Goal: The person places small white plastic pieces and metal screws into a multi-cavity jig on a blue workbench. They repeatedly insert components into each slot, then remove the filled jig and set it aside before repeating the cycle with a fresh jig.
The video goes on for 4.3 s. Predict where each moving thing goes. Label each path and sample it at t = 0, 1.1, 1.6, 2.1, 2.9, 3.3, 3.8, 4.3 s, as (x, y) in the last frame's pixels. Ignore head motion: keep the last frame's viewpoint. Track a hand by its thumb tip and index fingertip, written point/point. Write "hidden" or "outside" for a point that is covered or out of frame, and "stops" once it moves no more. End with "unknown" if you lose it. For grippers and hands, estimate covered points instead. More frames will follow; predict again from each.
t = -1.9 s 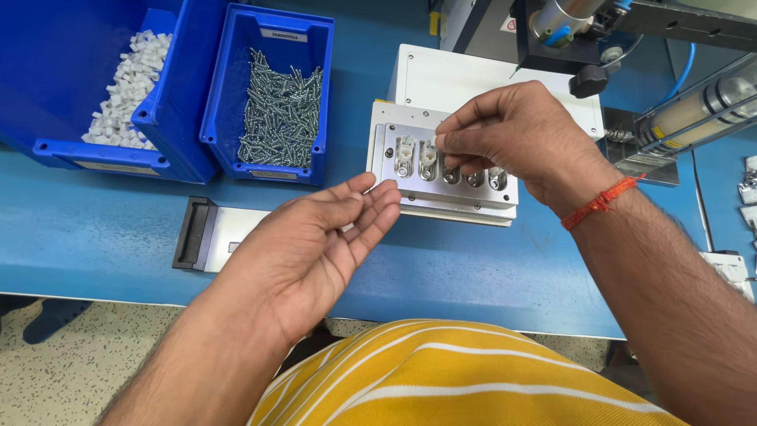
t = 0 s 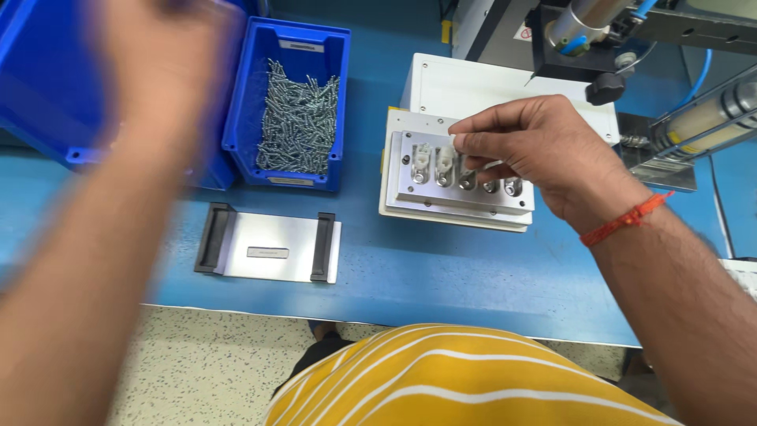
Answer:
white plastic and metal assembly: (421, 163) (421, 163) (421, 163) (399, 181) (374, 141) (412, 145) (406, 145) hidden
white plastic and metal assembly: (445, 167) (445, 167) (445, 167) (418, 185) (548, 149) (554, 151) (510, 140) (580, 162)
white plastic and metal assembly: (467, 175) (467, 175) (467, 175) (467, 175) (467, 175) (467, 175) (467, 175) (446, 147)
white plastic and metal assembly: (512, 186) (512, 186) (512, 186) (512, 186) (512, 186) (512, 186) (463, 152) (550, 179)
left hand: (313, 2)/outside (399, 144)/(405, 151) (397, 154)/(403, 163) (402, 177)/(403, 163) (355, 102)/(374, 105) (374, 99)/(397, 116) (367, 112)/(379, 110) (421, 153)/(416, 126)
right hand: (463, 143)/(455, 139) (418, 152)/(418, 146) (414, 161)/(418, 154) (428, 184)/(430, 161) (565, 114)/(538, 112) (555, 120)/(526, 142) (454, 156)/(464, 134) (549, 118)/(521, 137)

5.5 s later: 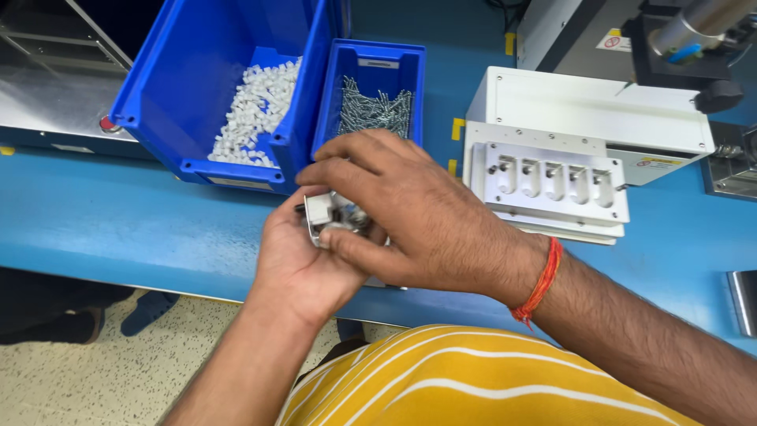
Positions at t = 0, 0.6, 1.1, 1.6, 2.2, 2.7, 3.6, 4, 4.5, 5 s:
five-cavity metal jig: (554, 183) (554, 183) (554, 183) (564, 195) (545, 194) (741, 275) outside stops
five-cavity metal jig: outside outside outside outside outside outside outside outside (672, 221) (563, 202)
left hand: (318, 177)/(343, 163) (61, 212)/(83, 200) (136, 191)/(129, 185) (304, 302)/(288, 244) (315, 301)/(268, 245) (408, 311)/(355, 263) (404, 317)/(354, 268) (402, 323)/(355, 272) (417, 307)/(363, 257) (501, 290)/(466, 188)
right hand: (333, 242)/(310, 177) (426, 302)/(430, 266) (436, 284)/(448, 254) (547, 241)/(552, 157) (537, 233)/(537, 150) (741, 335)/(746, 233) outside outside (623, 264)/(608, 166) (533, 243)/(511, 156)

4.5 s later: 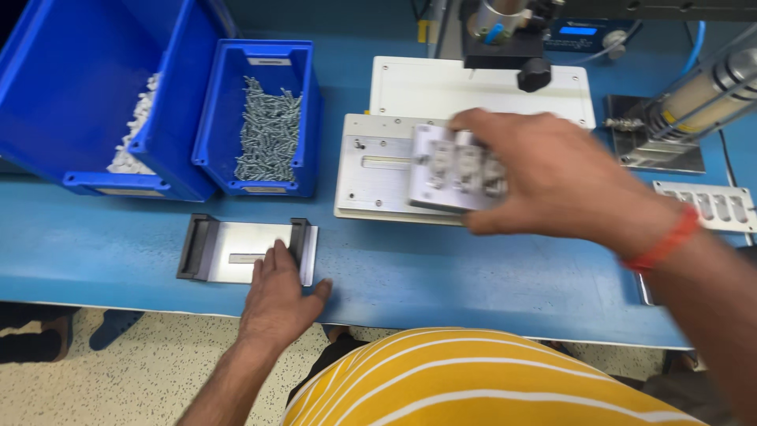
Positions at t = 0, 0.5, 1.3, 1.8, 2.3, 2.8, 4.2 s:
five-cavity metal jig: (479, 172) (396, 162) (408, 171) stops
left hand: (329, 285)/(275, 240) (378, 257)/(334, 160) (387, 270)/(357, 174) (367, 294)/(323, 201) (284, 197)/(255, 151) (306, 134)/(305, 87) (251, 101)/(264, 101)
right hand: (488, 223)/(474, 129) (411, 210)/(387, 126) (566, 90)/(570, 72) (530, 6)/(544, 9) (550, 124)/(548, 126) (473, 311)/(513, 251) (480, 321)/(513, 263)

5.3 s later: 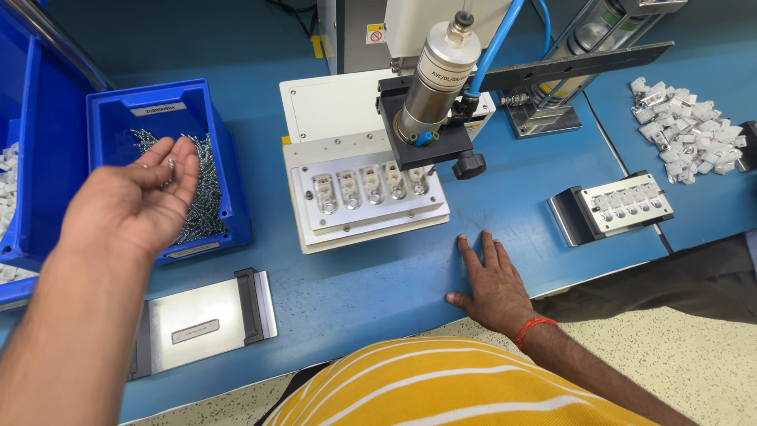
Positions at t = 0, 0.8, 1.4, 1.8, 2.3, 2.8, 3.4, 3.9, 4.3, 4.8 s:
bunch of small metal springs: (169, 169) (333, 270) (386, 263) (387, 264) (403, 215) (381, 263) (425, 259) (402, 268) (413, 273) (423, 260)
small metal spring: hidden hidden hidden hidden hidden hidden hidden hidden (449, 267) (432, 228)
left hand: (164, 162)/(174, 144) (329, 256)/(347, 217) (384, 265)/(410, 215) (379, 257)/(421, 211) (391, 237)/(422, 210) (408, 255)/(433, 241) (408, 260)/(424, 251) (410, 249)/(412, 234) (425, 260)/(419, 242) (426, 259)/(415, 248)

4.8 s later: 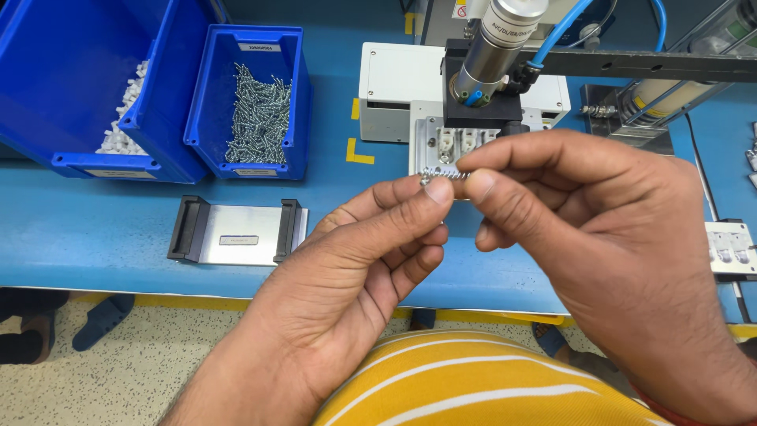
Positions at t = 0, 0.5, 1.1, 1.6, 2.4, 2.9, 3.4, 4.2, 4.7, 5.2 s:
bunch of small metal springs: (431, 201) (444, 200) (404, 208) (393, 196) (342, 190) (372, 166) (398, 145) (343, 191) (336, 210) (338, 216)
small metal spring: (447, 174) (602, 82) (561, 139) (550, 141) hidden hidden hidden hidden hidden hidden
small metal spring: hidden (437, 168) (441, 179) (429, 168) (416, 159) (428, 136) (439, 125) hidden hidden hidden
small metal spring: hidden hidden hidden hidden hidden hidden hidden (399, 165) (417, 121) (407, 137)
left hand: (431, 196)/(429, 193) (435, 191)/(454, 185) (442, 197)/(459, 187) (425, 188)/(444, 179) (404, 177)/(419, 177) (393, 145)/(411, 148) (383, 143)/(412, 145) (384, 176)/(404, 182) (354, 166)/(368, 187) (341, 199)/(364, 185)
right hand: (484, 185)/(472, 161) (641, 98)/(632, 92) (574, 141)/(582, 133) (558, 136)/(573, 125) (438, 175)/(420, 152) (442, 146)/(434, 129) (451, 124)/(452, 111) (415, 167)/(409, 150) (426, 124)/(430, 109) (413, 141)/(417, 129)

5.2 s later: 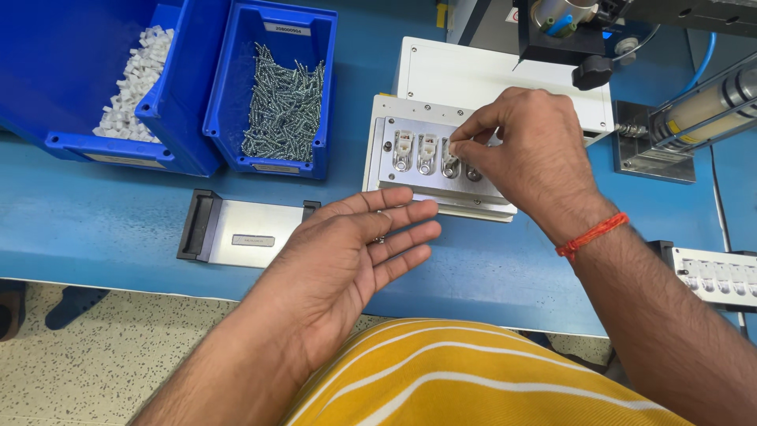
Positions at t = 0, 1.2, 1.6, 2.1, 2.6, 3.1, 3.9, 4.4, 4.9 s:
bunch of small metal springs: (380, 231) (399, 194) (344, 172) hidden hidden hidden hidden hidden hidden
small metal spring: hidden (413, 207) (447, 129) (429, 139) hidden hidden hidden hidden hidden
small metal spring: hidden hidden hidden hidden (408, 177) (412, 133) hidden hidden hidden
left hand: (387, 214)/(407, 198) (394, 198)/(401, 167) (353, 175)/(357, 154) (358, 179)/(374, 167) (400, 174)/(424, 188) (341, 175)/(357, 180) (134, 68)/(132, 45) (227, 142)/(213, 129) (113, 56)/(162, 76)
right hand: (458, 153)/(463, 140) (430, 207)/(430, 193) (460, 130)/(466, 123) (439, 145)/(439, 132) (417, 190)/(414, 165) (426, 132)/(430, 126) (466, 166)/(468, 139) (464, 205)/(468, 180) (461, 203)/(464, 182)

